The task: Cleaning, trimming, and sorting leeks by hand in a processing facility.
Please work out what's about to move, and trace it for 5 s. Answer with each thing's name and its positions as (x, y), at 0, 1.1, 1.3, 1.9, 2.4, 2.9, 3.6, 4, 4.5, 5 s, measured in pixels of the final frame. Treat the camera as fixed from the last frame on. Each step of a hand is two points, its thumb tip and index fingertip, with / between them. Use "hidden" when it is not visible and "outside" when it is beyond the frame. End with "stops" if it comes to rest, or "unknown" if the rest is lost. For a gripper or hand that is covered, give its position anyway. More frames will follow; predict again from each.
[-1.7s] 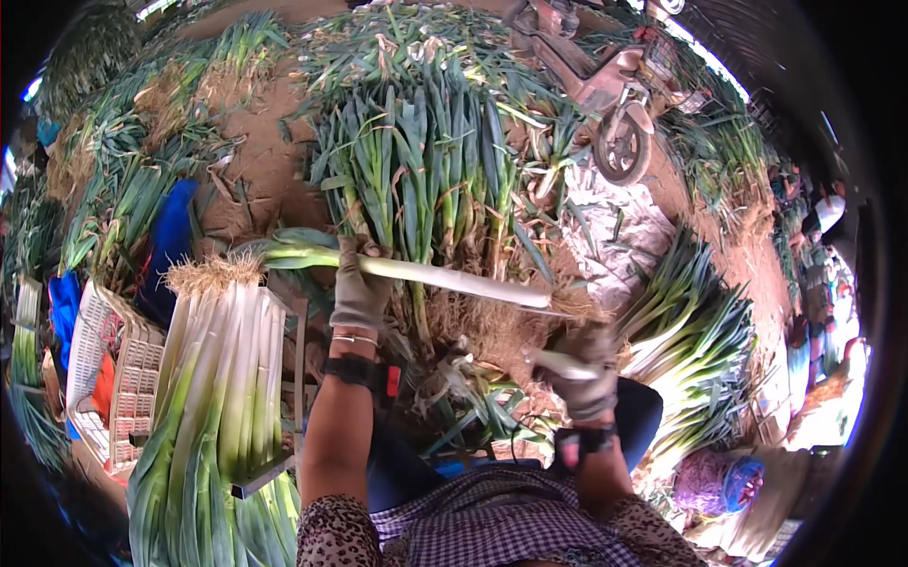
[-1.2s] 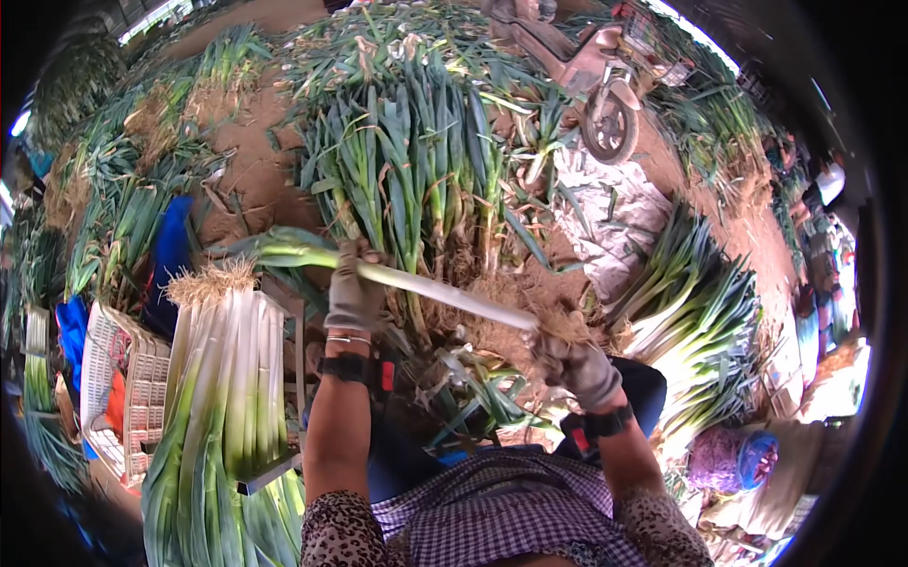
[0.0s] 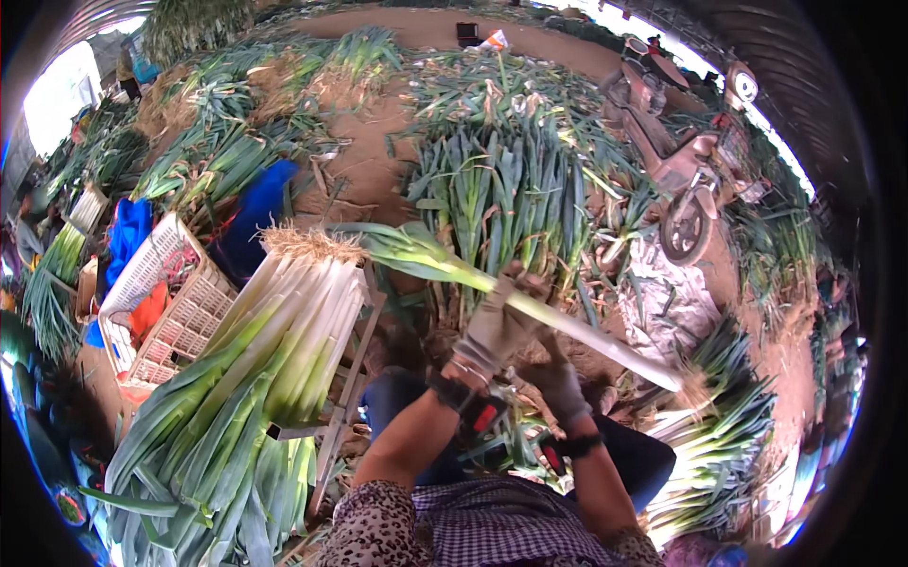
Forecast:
peeled leek with white stalk: (499, 291) hidden hidden (224, 377) (276, 324) stops
right hand: (553, 385)/(561, 356) (501, 359)/(491, 351) (458, 373)/(450, 372) (429, 395)/(423, 389) (474, 367)/(470, 364) (500, 298)/(514, 295) (518, 290)/(521, 290) (499, 292)/(510, 293) (536, 321)/(551, 312) (520, 329)/(517, 323)

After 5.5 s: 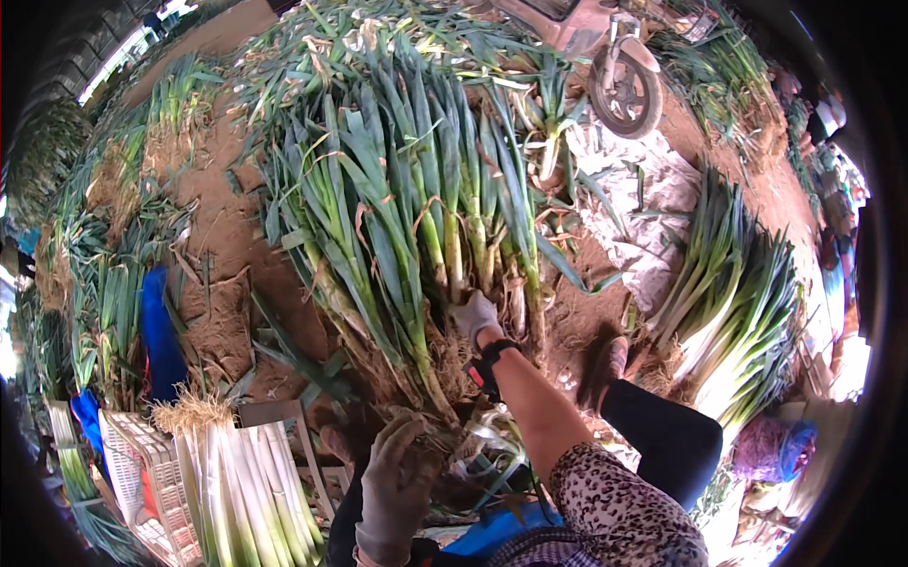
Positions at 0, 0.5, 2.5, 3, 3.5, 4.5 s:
unpeeled leek with pale green leaves: hidden (382, 294) (347, 283) (312, 302) (306, 308) (306, 308)
left hand: (415, 462)/(411, 425) (436, 456)/(425, 419) (355, 476)/(340, 447) (366, 480)/(352, 449) (364, 485)/(345, 452) (369, 481)/(357, 447)
right hand: (445, 306)/(466, 296) (460, 331)/(446, 309) (362, 402)/(374, 367) (318, 384)/(335, 360) (372, 377)/(393, 344) (414, 357)/(437, 323)

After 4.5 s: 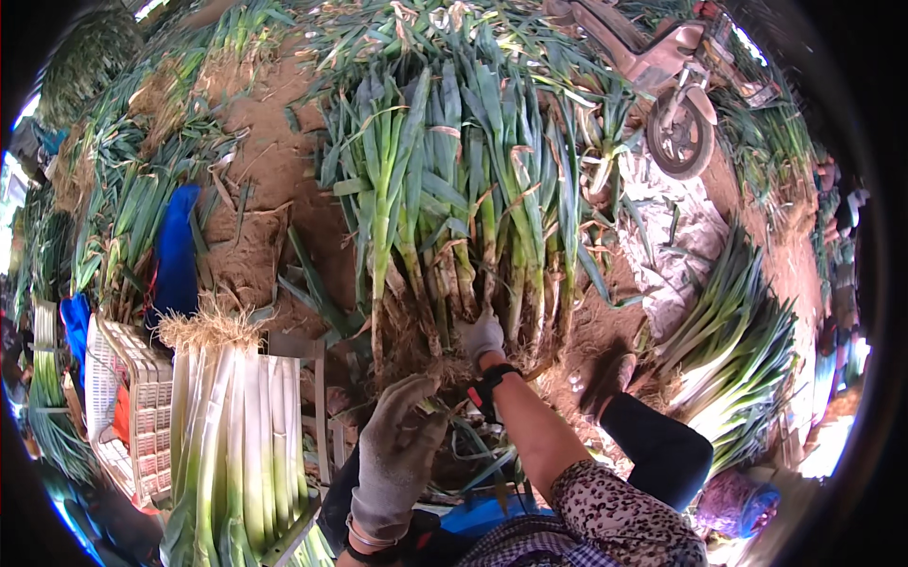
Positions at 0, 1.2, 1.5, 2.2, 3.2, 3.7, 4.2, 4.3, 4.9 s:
large leek with broad leaves: (536, 248) (536, 248) (536, 248) (534, 246) (638, 364) (627, 507) (475, 460) (456, 494) (446, 522)
left hand: (429, 421)/(423, 384) (442, 415)/(440, 381) (444, 415)/(440, 384) (446, 418)/(442, 387) (486, 388)/(483, 369) (487, 341)/(497, 307) (433, 368)/(434, 349) (414, 376)/(423, 346) (406, 370)/(422, 350)
right hand: (451, 323)/(479, 297) (525, 326)/(546, 320) (508, 341)/(518, 333) (501, 307)/(524, 295) (550, 399)/(538, 396) (569, 496)/(571, 467) (491, 406)/(495, 395) (523, 434)/(534, 423) (459, 466)/(476, 425)

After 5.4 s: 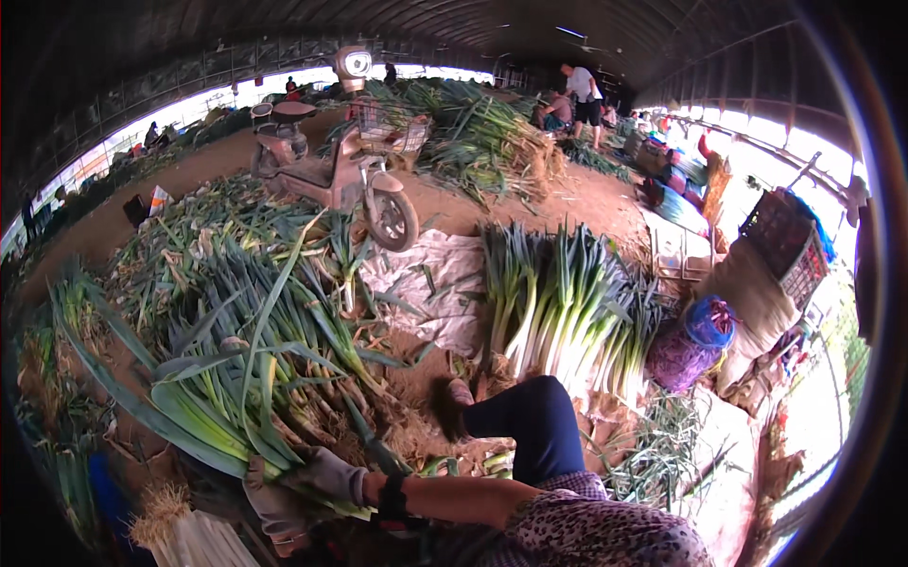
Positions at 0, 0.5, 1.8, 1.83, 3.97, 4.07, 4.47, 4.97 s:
large leek with broad leaves: (277, 461) (240, 458) (195, 478) (193, 479) (232, 469) (227, 474) (201, 493) (189, 479)
long green leek leaf: hidden hidden hidden hidden hidden hidden (142, 407) (252, 410)
left hand: (245, 454)/(259, 435) (247, 444)/(255, 439) (196, 467)/(206, 438) (193, 469)/(202, 440) (224, 466)/(216, 455) (228, 466)/(219, 455) (227, 460)/(229, 449) (191, 466)/(199, 456)
right hand: (279, 477)/(267, 451) (308, 473)/(302, 466) (355, 485)/(357, 483) (366, 482)/(368, 480) unknown

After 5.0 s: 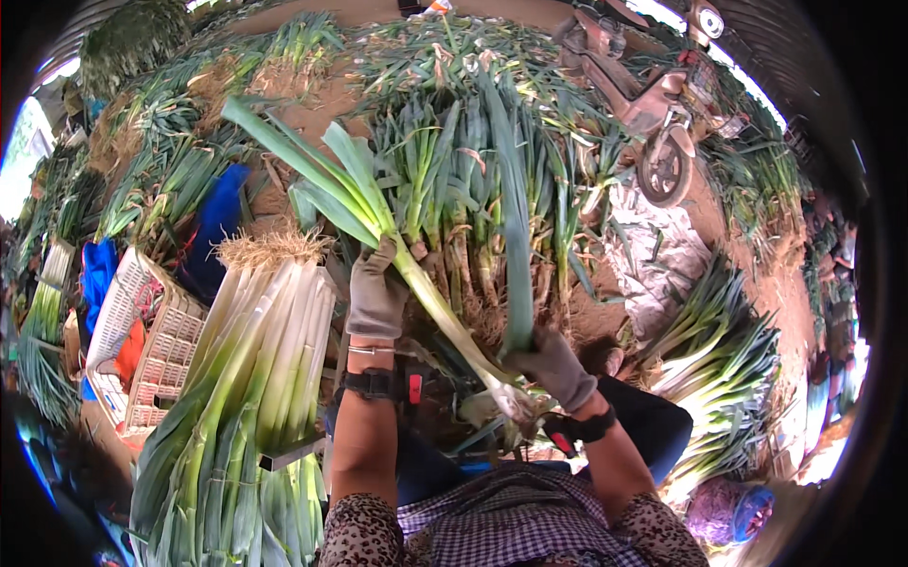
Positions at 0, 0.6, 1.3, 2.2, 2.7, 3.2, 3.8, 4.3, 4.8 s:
large leek with broad leaves: (397, 255) (418, 248) (347, 255) (394, 241) (404, 248) (404, 250) (403, 226) (440, 248) (432, 258)
long green leek leaf: (516, 241) (502, 260) (484, 284) stops
left hand: (380, 237)/(395, 233) (395, 239)/(420, 234) (346, 234)/(363, 216) (410, 248)/(410, 245) (415, 254)/(414, 248) (412, 246)/(408, 241) (449, 260)/(444, 254) (471, 271)/(467, 276) (457, 251)/(456, 258)
right hand: (495, 360)/(501, 349) (441, 292)/(444, 278) (521, 394)/(525, 387) (441, 318)/(452, 302) (498, 379)/(505, 360) (460, 325)/(471, 320) (464, 351)/(475, 344) (508, 378)/(530, 385) (533, 397)/(544, 356)

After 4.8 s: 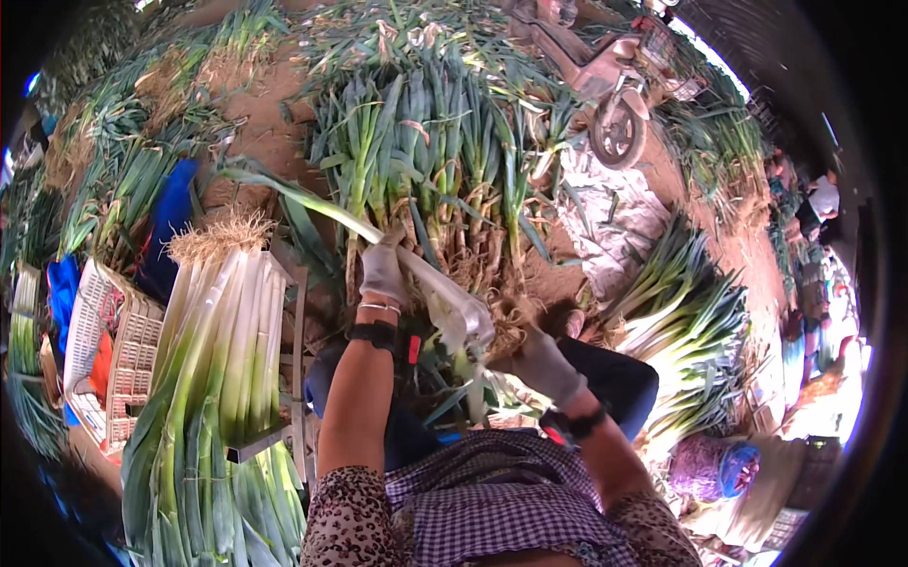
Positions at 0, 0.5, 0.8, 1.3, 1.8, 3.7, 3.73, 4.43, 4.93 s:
large leek with broad leaves: (366, 231) (369, 239) (364, 239) (366, 250) (347, 246) (469, 287) (481, 291) (601, 348) (592, 323)
left hand: (392, 222)/(392, 229) (399, 239)/(397, 247) (390, 226)/(391, 235) (385, 241)/(382, 251) (359, 231)/(356, 237) (501, 313)/(504, 293) (509, 322)/(513, 304) (549, 364)/(550, 339) (547, 355)/(537, 322)
right hand: (483, 364)/(491, 322) (492, 388)/(492, 379) (498, 387)/(505, 352) (459, 367)/(454, 365) (583, 403)/(576, 395) (559, 303)/(538, 275) (576, 307)/(554, 279) (685, 351)/(668, 294) (595, 325)/(564, 291)

